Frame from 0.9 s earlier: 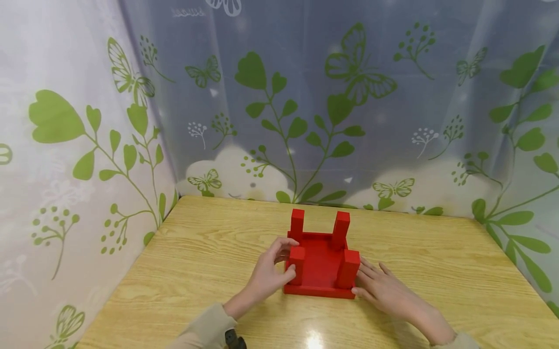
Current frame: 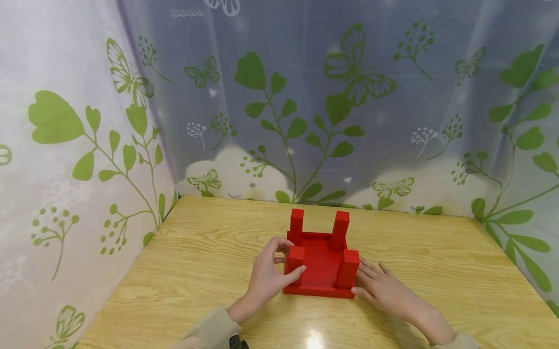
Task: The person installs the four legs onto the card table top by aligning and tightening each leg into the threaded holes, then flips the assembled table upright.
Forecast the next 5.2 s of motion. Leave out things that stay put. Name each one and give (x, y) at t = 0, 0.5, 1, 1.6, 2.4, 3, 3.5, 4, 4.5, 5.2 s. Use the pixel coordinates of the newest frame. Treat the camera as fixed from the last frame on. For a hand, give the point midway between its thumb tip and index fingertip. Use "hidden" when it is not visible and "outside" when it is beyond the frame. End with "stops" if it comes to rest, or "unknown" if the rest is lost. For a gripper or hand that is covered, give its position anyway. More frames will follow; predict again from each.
small red four-legged table: (321, 264) (321, 264) (321, 264) (321, 264) (320, 263) (319, 263) (321, 254) (320, 252) (316, 242) (317, 242)
left hand: (299, 252) (298, 253) (288, 238) (275, 230) (289, 252) (288, 252) (290, 240) (287, 238) (284, 232) (282, 232)

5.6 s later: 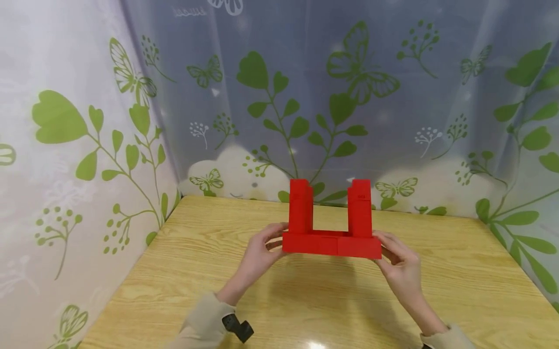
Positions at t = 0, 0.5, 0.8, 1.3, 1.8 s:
small red four-legged table: (331, 240) (332, 228) (331, 225) (325, 235) hidden
left hand: (293, 233) (293, 221) (293, 211) (294, 220) unknown
right hand: (363, 238) (365, 223) (363, 213) (356, 226) unknown

